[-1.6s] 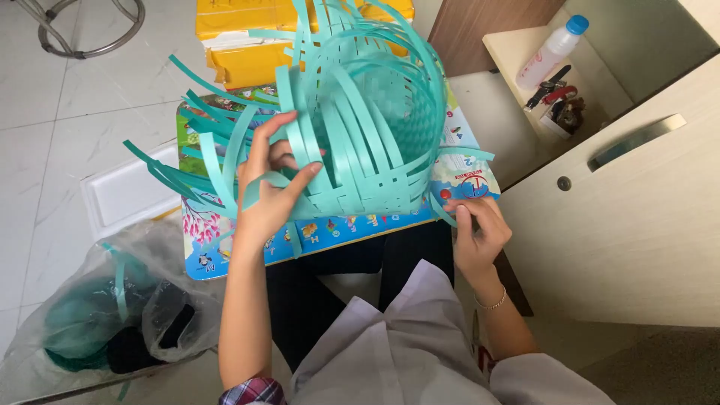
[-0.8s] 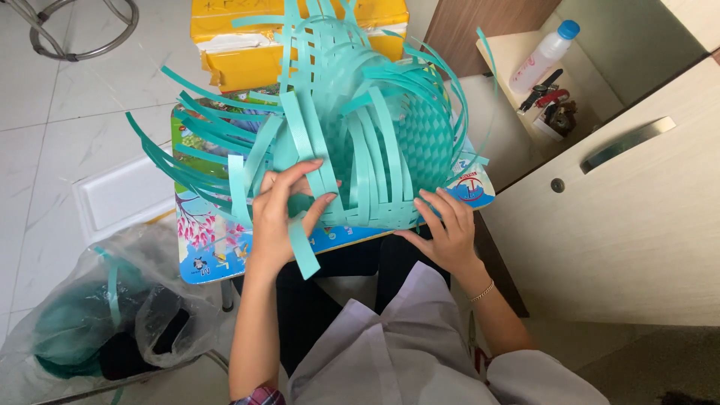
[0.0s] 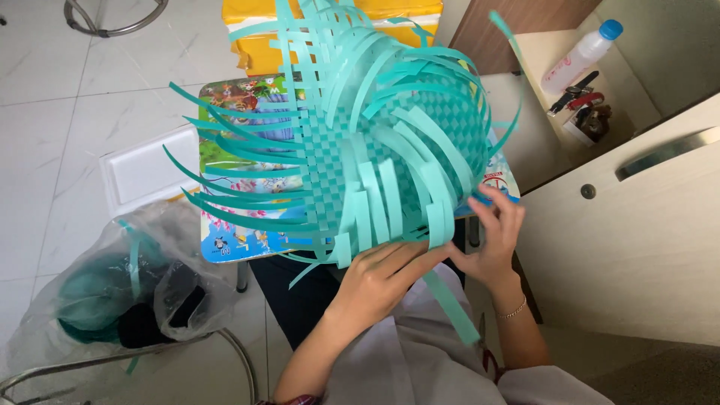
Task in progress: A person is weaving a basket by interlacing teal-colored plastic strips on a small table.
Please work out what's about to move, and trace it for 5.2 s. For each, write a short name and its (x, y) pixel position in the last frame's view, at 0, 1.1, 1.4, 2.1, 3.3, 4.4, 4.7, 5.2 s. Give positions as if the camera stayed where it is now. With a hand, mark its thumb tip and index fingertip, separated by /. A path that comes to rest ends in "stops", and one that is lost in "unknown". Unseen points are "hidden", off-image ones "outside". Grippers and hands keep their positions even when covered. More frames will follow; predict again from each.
partly woven teal plastic basket: (366, 152) (370, 120) (375, 101) (388, 107) (376, 148) (361, 160) (349, 160) (345, 161)
left hand: (418, 253)/(448, 248) (331, 234)/(337, 211) (330, 214)/(346, 190) (335, 260)/(361, 246) (407, 214)/(379, 193) (322, 224)/(295, 226) (325, 254)/(322, 259) (324, 260)/(315, 255)
right hand: (444, 230)/(470, 200) (418, 112)/(438, 120) (423, 87)/(449, 94) unknown

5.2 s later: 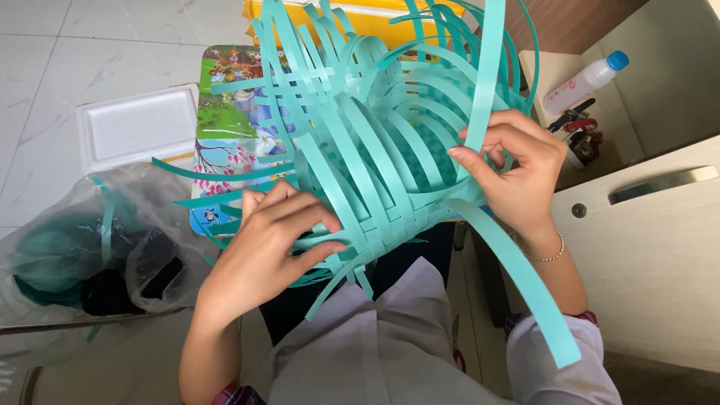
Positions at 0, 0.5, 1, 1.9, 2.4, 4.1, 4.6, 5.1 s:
partly woven teal plastic basket: (377, 146) (377, 147) (371, 148) (383, 158) (374, 159) (381, 172) (377, 180) (364, 179)
left hand: (342, 246)/(331, 240) (341, 228)/(329, 231) (332, 237)/(335, 219) (269, 175)/(277, 174) (233, 214)/(270, 188) (221, 255)/(177, 246) (147, 259)/(104, 233) outside
right hand: (451, 143)/(464, 147) (454, 145)/(466, 157) (457, 140)/(469, 154) (487, 200)/(514, 122) (368, 242)/(384, 241) (483, 215)/(519, 169) (462, 210)/(493, 162) (468, 220)/(463, 211)

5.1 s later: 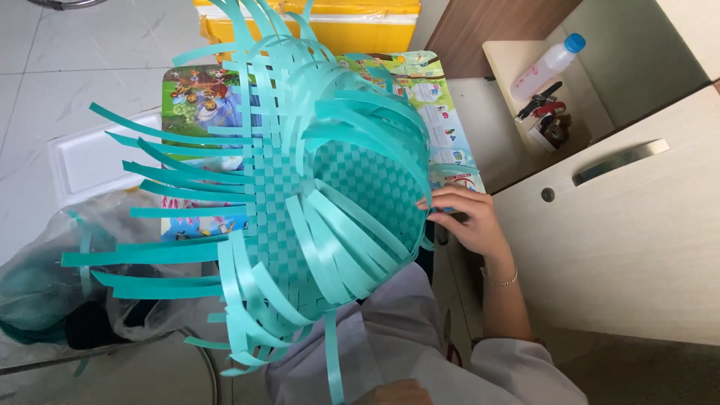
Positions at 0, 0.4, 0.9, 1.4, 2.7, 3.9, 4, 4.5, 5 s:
partly woven teal plastic basket: (321, 186) (321, 173) (309, 191) (310, 195) (317, 178) (335, 189) (343, 190) (400, 142) (396, 107)
left hand: outside (348, 304)/(332, 267) (342, 262)/(311, 258) (359, 259)/(372, 260) (337, 241)/(331, 241) (445, 272)/(448, 268) (468, 265)/(461, 273) (465, 358)/(468, 350) (307, 204)/(321, 204)
right hand: (427, 216)/(422, 208) (407, 209)/(418, 212) (377, 229)/(381, 231) (379, 237)/(375, 238) (422, 253)/(410, 251) (428, 257)/(408, 256) (417, 254)/(397, 250) (406, 225)/(377, 210) (393, 204)/(380, 186)

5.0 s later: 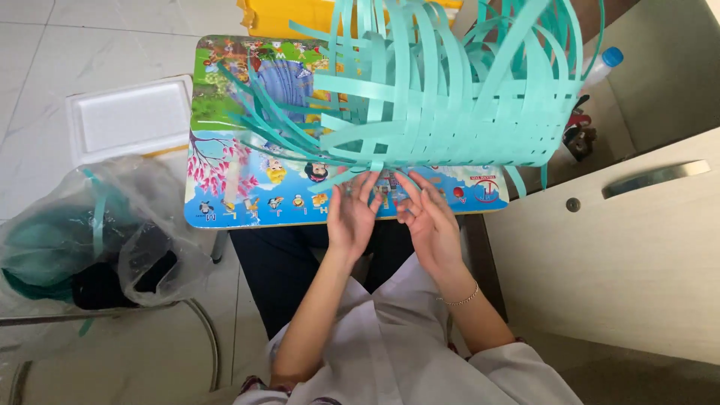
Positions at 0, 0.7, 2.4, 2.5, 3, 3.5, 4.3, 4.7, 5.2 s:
partly woven teal plastic basket: (439, 96) (439, 132) (420, 129) (417, 130) (417, 137) (414, 139) stops
left hand: (337, 184)/(350, 186) (345, 169)/(344, 177) (386, 186)/(382, 161) (390, 223)/(378, 199) unknown
right hand: (426, 192)/(412, 173) (462, 177)/(482, 147) (415, 149)/(427, 148) (406, 157)/(415, 155) (409, 158)/(417, 156) (402, 164)/(417, 158) (406, 159)/(421, 155) (408, 158)/(424, 153) (397, 171)/(410, 167)

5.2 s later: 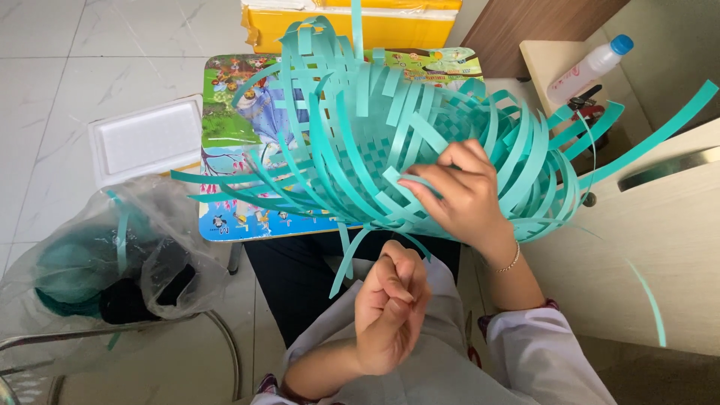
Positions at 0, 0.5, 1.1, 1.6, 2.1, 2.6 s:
partly woven teal plastic basket: (414, 149) (406, 157) (406, 167) stops
left hand: (402, 297)/(404, 299) (397, 294)/(398, 306) (409, 280)/(415, 288) (418, 279)/(421, 285) (405, 264)/(412, 273) (368, 272)/(378, 295)
right hand: (399, 178)/(412, 174) (360, 247)/(349, 200) (438, 290)/(426, 270) (423, 274)/(424, 273) (447, 272)/(441, 261) (489, 284)/(457, 259)

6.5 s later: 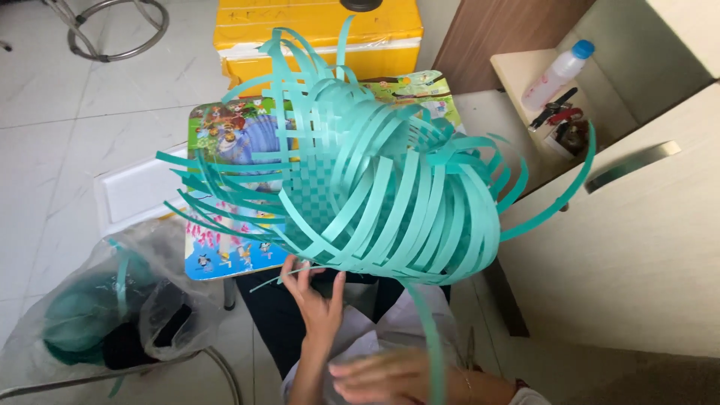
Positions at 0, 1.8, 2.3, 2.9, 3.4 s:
left hand: (341, 273)/(311, 264) (352, 277)/(309, 261) (353, 279)/(310, 263) (350, 269)/(304, 256) (342, 228)/(313, 212)

